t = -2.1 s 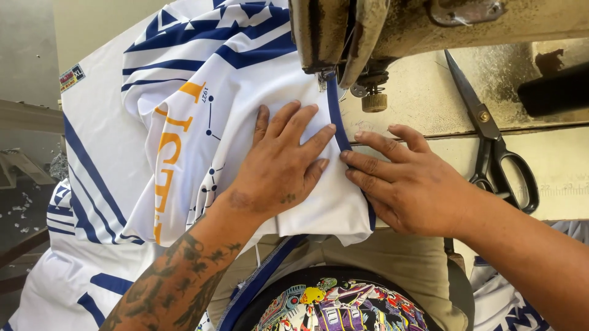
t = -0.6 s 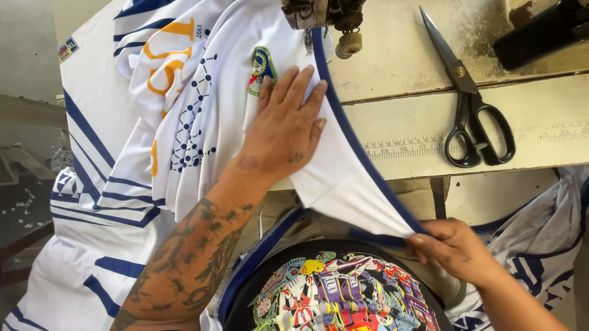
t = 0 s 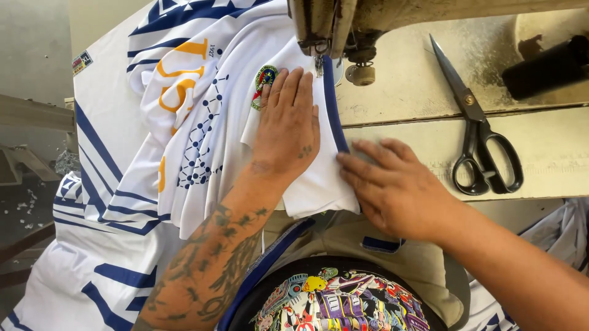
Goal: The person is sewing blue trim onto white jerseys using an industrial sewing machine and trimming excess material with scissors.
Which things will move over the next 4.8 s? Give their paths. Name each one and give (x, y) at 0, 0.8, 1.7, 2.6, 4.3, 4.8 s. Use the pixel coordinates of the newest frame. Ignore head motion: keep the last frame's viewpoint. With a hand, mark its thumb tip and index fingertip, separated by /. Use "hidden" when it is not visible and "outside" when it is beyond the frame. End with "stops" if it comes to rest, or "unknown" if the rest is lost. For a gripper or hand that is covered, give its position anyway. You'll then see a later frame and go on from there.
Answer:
white jersey with orange lettering and blue trim: (212, 120) (206, 97) (192, 105) (182, 79) (172, 43) (179, 68)
left hand: (311, 109)/(308, 76) (308, 73)/(314, 48) (298, 71)/(307, 42) (314, 21)/outside (321, 66)/(317, 24) (336, 91)/(325, 34)
right hand: (359, 194)/(341, 172) (346, 195)/(340, 164) (342, 177)/(329, 137) (337, 133)/(325, 93) (389, 139)/(381, 112) unknown

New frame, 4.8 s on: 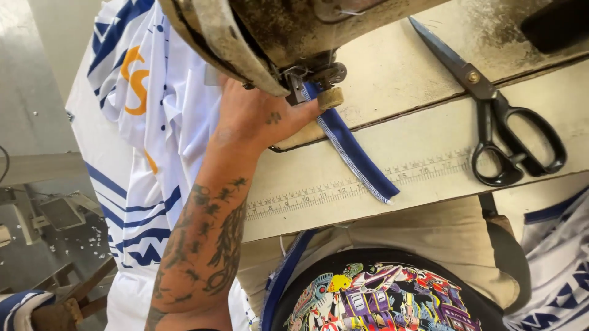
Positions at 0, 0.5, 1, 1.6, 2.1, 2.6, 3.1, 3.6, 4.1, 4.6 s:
white jersey with orange lettering and blue trim: (156, 124) (109, 100) (142, 156) (155, 181) (153, 202) (137, 213) (178, 176) (170, 182) (169, 180) (173, 177)
large black-handled scissors: (488, 99) (488, 99) (356, 223) (465, 164) (518, 91) (506, 95) (506, 95) (506, 95) (512, 95) (514, 190)
left hand: (326, 100)/(300, 39) (210, 112)/(164, 59) (234, 172)/(206, 135) (173, 154)/(161, 129) (122, 141)/(93, 118) (319, 291)/(310, 202) (133, 60)/(109, 39) (307, 228)/(317, 215) (307, 230)/(310, 217) (305, 232)/(311, 222)

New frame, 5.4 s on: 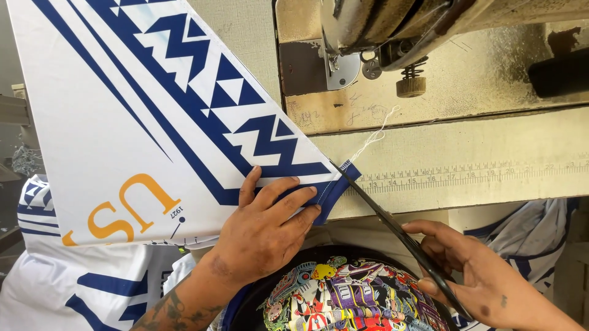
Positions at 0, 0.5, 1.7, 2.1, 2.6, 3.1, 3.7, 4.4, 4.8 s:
white jersey with orange lettering and blue trim: (170, 138) (163, 132) (169, 102) (160, 73) (153, 52) (167, 30) (201, 67) (222, 111) (221, 122)
large black-handled scissors: (394, 228) (416, 241) (509, 138) (509, 138) (509, 138) (509, 138) (509, 138) (360, 284) (291, 320)
left hand: (310, 218)/(316, 211) (324, 218)/(323, 191) (190, 8)/outside (158, 96)/(137, 61) (190, 170)/(170, 138) (256, 179)/(196, 109) (186, 267)/(202, 256) (247, 240)/(259, 239) (246, 235)/(259, 233)
right hand: (415, 275)/(398, 231) (440, 289)/(420, 238) (171, 173)/(156, 123) (205, 23)/outside (220, 103)/(212, 67) (204, 102)/(216, 25) (496, 177)/(493, 147) (391, 279)/(368, 241) (316, 314)/(304, 267)

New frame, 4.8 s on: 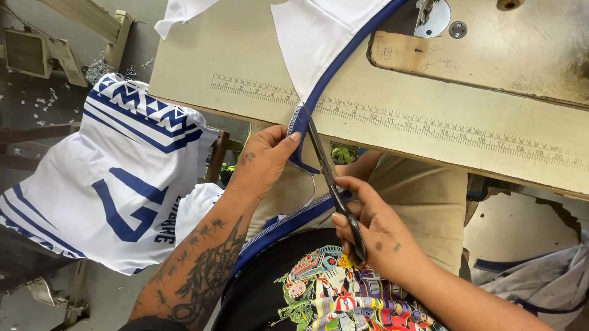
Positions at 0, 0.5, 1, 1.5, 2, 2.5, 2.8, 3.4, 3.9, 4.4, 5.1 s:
white jersey with orange lettering and blue trim: (313, 32) (313, 33) (315, 34) (312, 29) (325, 20) (325, 19) (324, 11) (325, 3) outside outside outside
large black-handled scissors: (329, 179) (328, 166) (324, 151) (317, 128) (319, 125) (313, 108) (308, 92) (298, 70) (289, 56) (286, 49) (280, 42)
left hand: (297, 133)/(306, 139) (301, 137)/(308, 144) (298, 130)/(295, 155) (297, 130)/(304, 147) (292, 117)/(294, 96) (293, 117)/(295, 97) (293, 115)/(295, 95) (292, 116)/(293, 96) (291, 116)/(293, 95) (292, 118)/(293, 95) (288, 111)/(291, 92)
right hand: (336, 216)/(334, 183) (329, 209)/(330, 176) (327, 200)/(330, 171) (323, 193)/(326, 166) (328, 189)/(329, 166) (320, 172)/(322, 151) (315, 155)/(319, 136) (307, 133)/(311, 119) (302, 118)/(307, 106) (300, 110)/(305, 100) (297, 96)/(303, 88)

